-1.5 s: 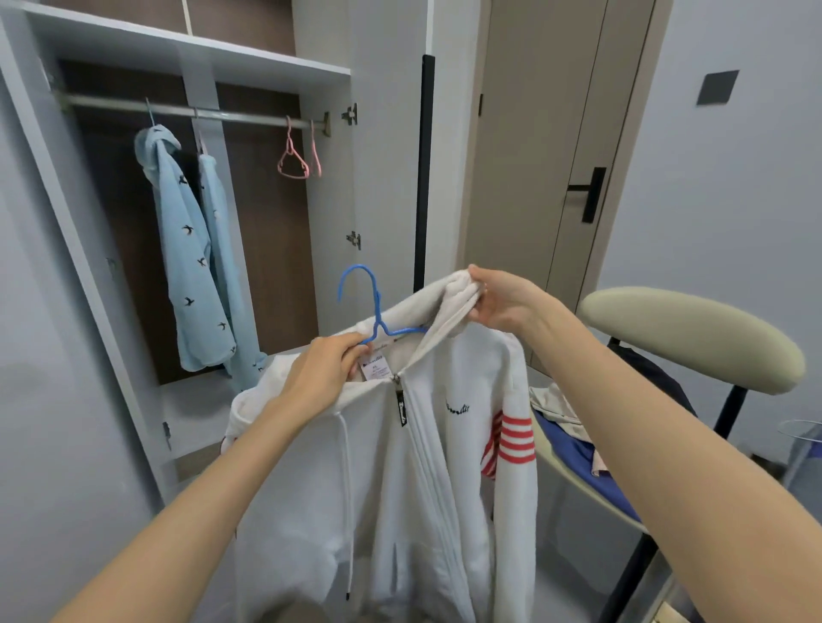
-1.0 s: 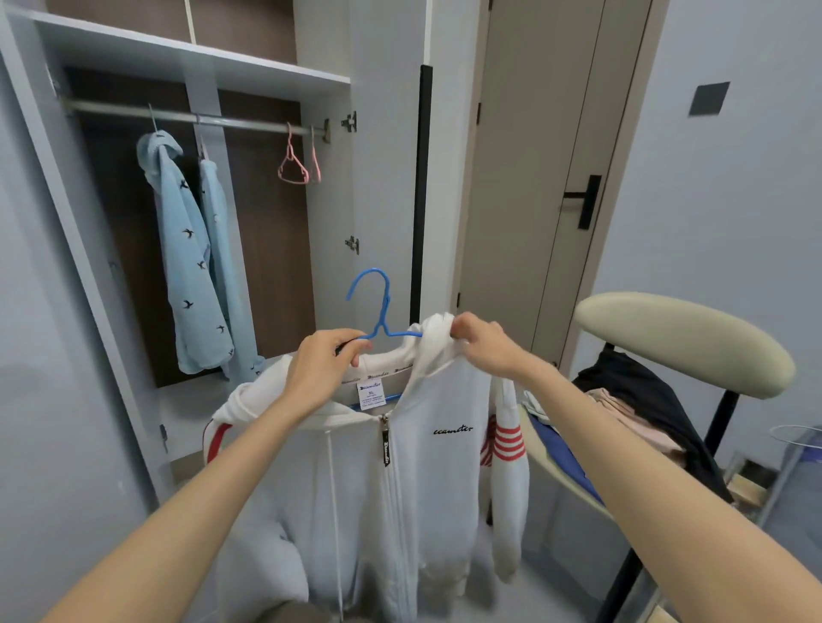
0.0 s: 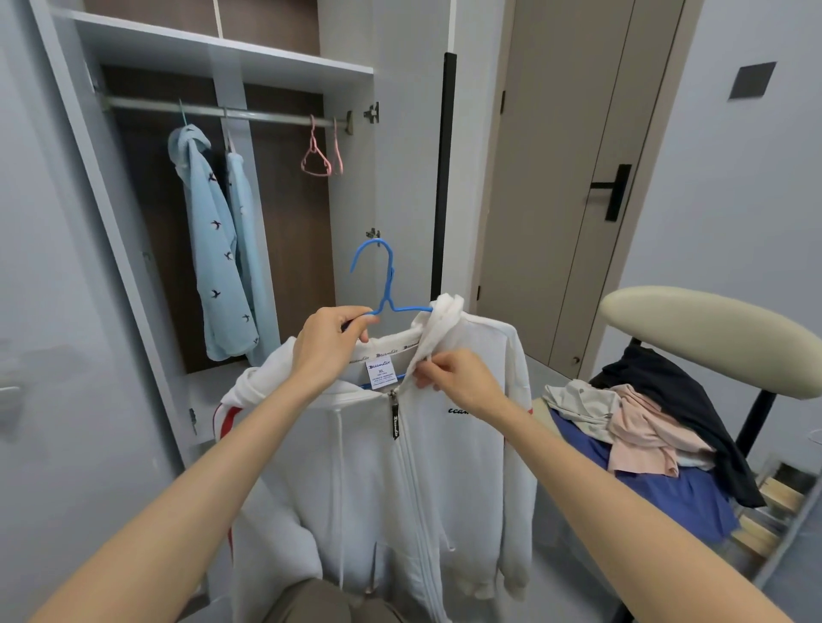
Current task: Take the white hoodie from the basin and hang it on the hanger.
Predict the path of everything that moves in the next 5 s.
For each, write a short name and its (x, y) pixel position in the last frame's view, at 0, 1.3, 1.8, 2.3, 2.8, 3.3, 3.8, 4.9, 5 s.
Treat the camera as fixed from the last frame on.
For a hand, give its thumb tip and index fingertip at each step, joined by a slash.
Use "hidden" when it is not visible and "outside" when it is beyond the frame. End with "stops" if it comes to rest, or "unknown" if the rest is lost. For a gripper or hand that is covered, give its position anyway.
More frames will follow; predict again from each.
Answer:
white zip hoodie with red stripes: (385, 462) (374, 456) (379, 460) (363, 480) (371, 488) (373, 455) (365, 311) (356, 229) (352, 226)
blue plastic hanger: (387, 301) (386, 300) (381, 294) (404, 327) (382, 318) (367, 297) (353, 162) (345, 76) (339, 80)
left hand: (371, 313)/(380, 327) (371, 309)/(372, 332) (364, 303)/(374, 306) (380, 333)/(388, 333) (362, 325)/(372, 320) (356, 308)/(358, 311) (300, 189)/(313, 179) (308, 119)/(316, 110) (301, 118)/(307, 109)
right hand: (420, 361)/(419, 385) (452, 313)/(467, 321) (505, 339)/(508, 325) (465, 374)/(478, 381) (459, 320)/(454, 298) (387, 306)/(394, 325) (360, 163)/(372, 181) (356, 91)/(358, 96) (352, 95)/(348, 99)

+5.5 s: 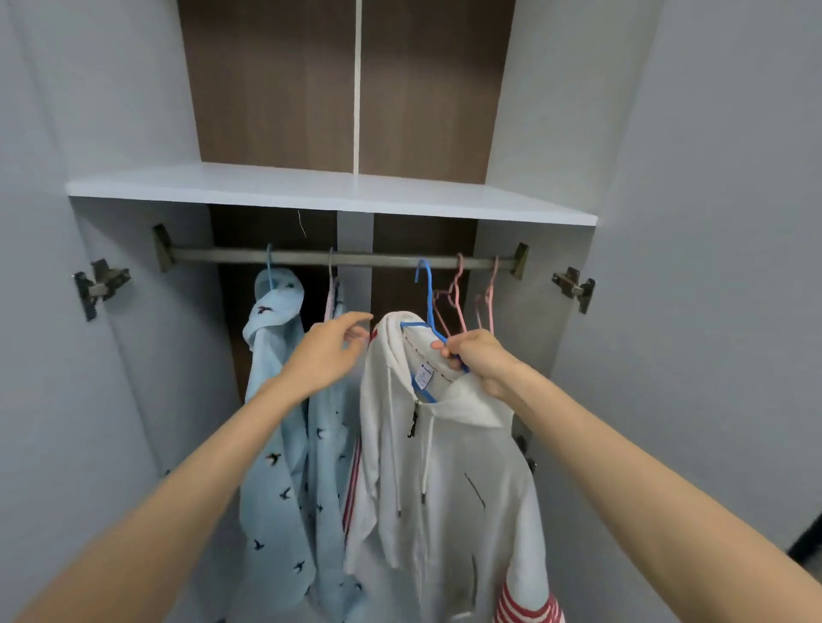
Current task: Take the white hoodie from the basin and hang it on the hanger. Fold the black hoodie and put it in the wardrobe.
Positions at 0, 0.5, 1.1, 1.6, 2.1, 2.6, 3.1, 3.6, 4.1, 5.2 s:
white zip hoodie with red stripes: (437, 482) (407, 421) (400, 425) (409, 414) (396, 444) (396, 444) (396, 444) (396, 444) hidden hidden
blue plastic hanger: (430, 321) (407, 281) (394, 289) (395, 289) (396, 298) (396, 298) (396, 298) hidden hidden hidden
left hand: (360, 336)/(371, 314) (345, 275)/(346, 249) (333, 269)/(334, 245) (344, 276)/(343, 249) (372, 314)/(366, 290) (428, 440)/(411, 394) outside unknown
right hand: (450, 351)/(440, 353) (416, 302)/(403, 300) (401, 310)/(390, 311) (412, 303)/(411, 296) (450, 314)/(440, 305) (558, 453)/(541, 431) outside unknown

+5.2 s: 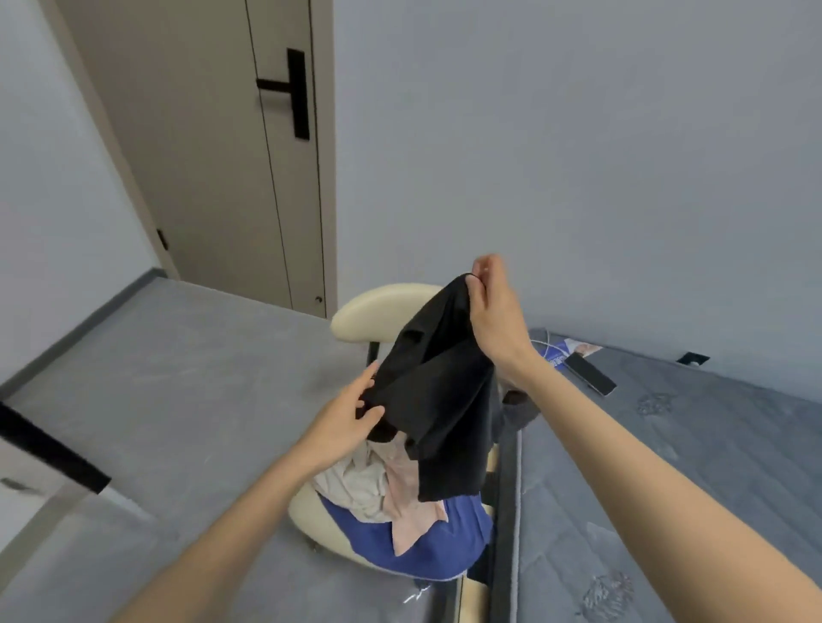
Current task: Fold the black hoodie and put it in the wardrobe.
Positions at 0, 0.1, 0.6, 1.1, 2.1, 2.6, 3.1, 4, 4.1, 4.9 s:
black shorts with yellow print: (437, 385) (442, 378) (488, 579) outside (540, 591) (416, 466) (408, 473) (397, 533) (397, 548) (409, 582)
left hand: (382, 406)/(378, 358) (390, 398)/(381, 336) (414, 459)/(409, 489) (562, 383)/(572, 406) (455, 276)/(485, 273) (368, 211)/(403, 207) (189, 220)/(214, 209) (184, 380)/(233, 386) (198, 363)/(242, 377) (425, 375)/(461, 349)
right hand: (475, 274)/(473, 277) (487, 248)/(487, 252) (697, 353)/(690, 362) outside/(538, 576) (589, 535)/(569, 436) (591, 506)/(569, 463) (652, 452)/(657, 418) (664, 468)/(668, 453) (689, 481)/(698, 442) (486, 409)/(517, 391)

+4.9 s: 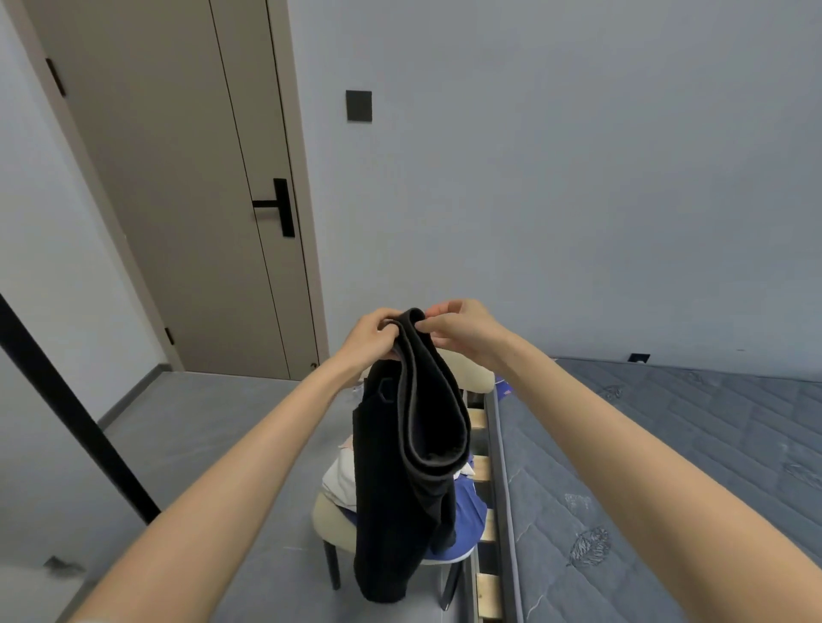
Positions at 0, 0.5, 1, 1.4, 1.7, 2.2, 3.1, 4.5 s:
black shorts with yellow print: (405, 456) (363, 448) (378, 446) (464, 491) (532, 492) (628, 347) (604, 532) (638, 621)
left hand: (391, 329)/(407, 318) (355, 324)/(365, 313) (331, 334)/(348, 325) (416, 403)/(425, 357) (506, 373)/(501, 371) (610, 298)/(600, 295) (567, 584)/(568, 579) (595, 590)/(593, 597)
right hand: (416, 329)/(425, 317) (399, 411)/(403, 364) (431, 372)/(454, 375) (505, 408)/(522, 399) (584, 407)/(592, 397) (689, 308)/(688, 310) outside/(657, 622) (673, 620)/(670, 606)

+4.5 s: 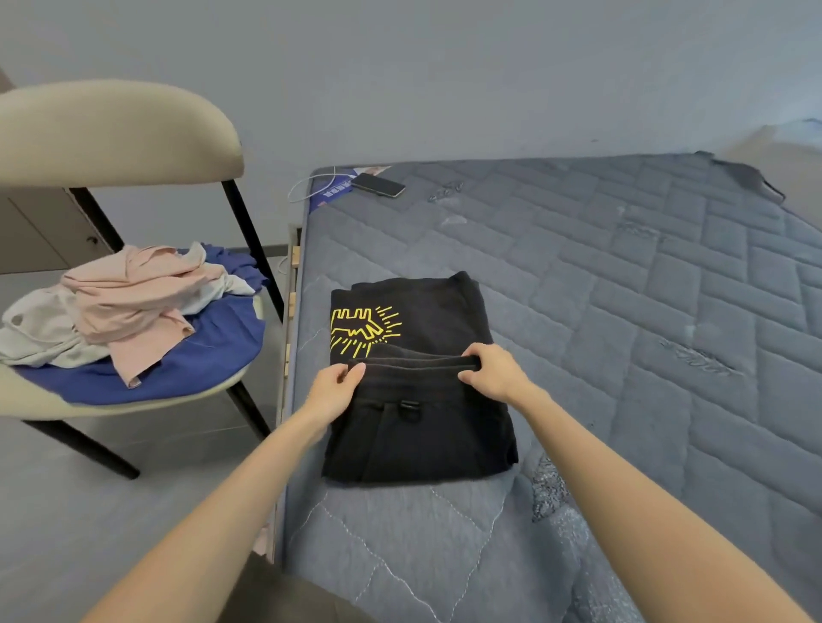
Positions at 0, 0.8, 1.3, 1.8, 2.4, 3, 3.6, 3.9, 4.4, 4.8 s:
black shorts with yellow print: (417, 385) (410, 371) (413, 380) (416, 395) (411, 428) (410, 427) (409, 427) (401, 410) (241, 373) outside
left hand: (360, 362)/(363, 374) (391, 411)/(397, 376) (363, 471)/(381, 399) (350, 427)/(350, 439) (330, 370)/(337, 389) (333, 389)/(320, 400) (358, 392)/(325, 406) (334, 374)/(299, 379) (105, 343)/(86, 340) outside
right hand: (459, 371)/(460, 360) (411, 419)/(406, 380) (461, 464)/(438, 403) (492, 413)/(500, 428) (463, 364)/(468, 352) (472, 377)/(489, 383) (465, 384)/(486, 392) (467, 354)/(472, 365) (322, 288)/(332, 287) (17, 294)/(39, 285)

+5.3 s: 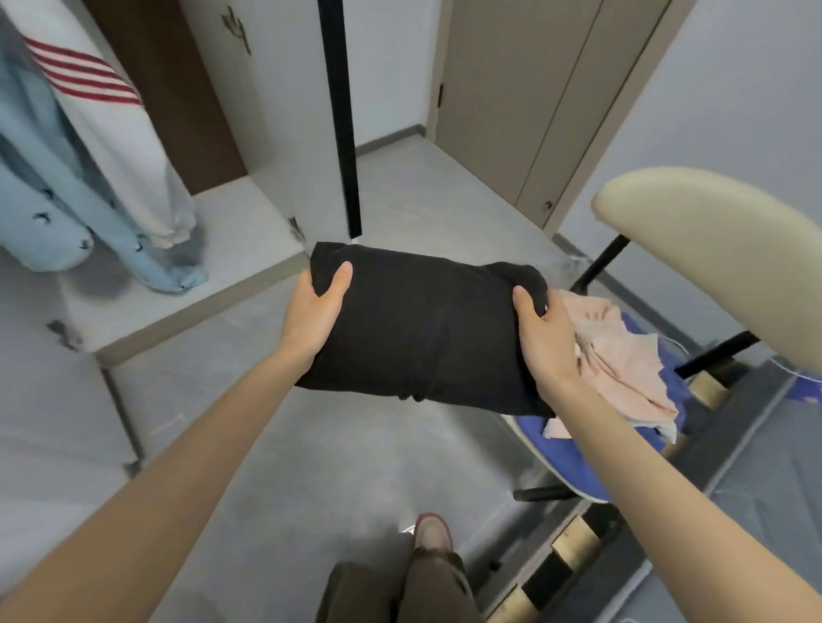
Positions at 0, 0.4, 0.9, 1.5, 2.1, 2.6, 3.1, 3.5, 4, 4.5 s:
black shorts with yellow print: (426, 330) (312, 134) outside hidden outside outside outside outside outside outside
left hand: (345, 260)/(335, 265) outside/(141, 34) unknown
right hand: (520, 287)/(518, 299) (443, 39)/(440, 71) outside unknown

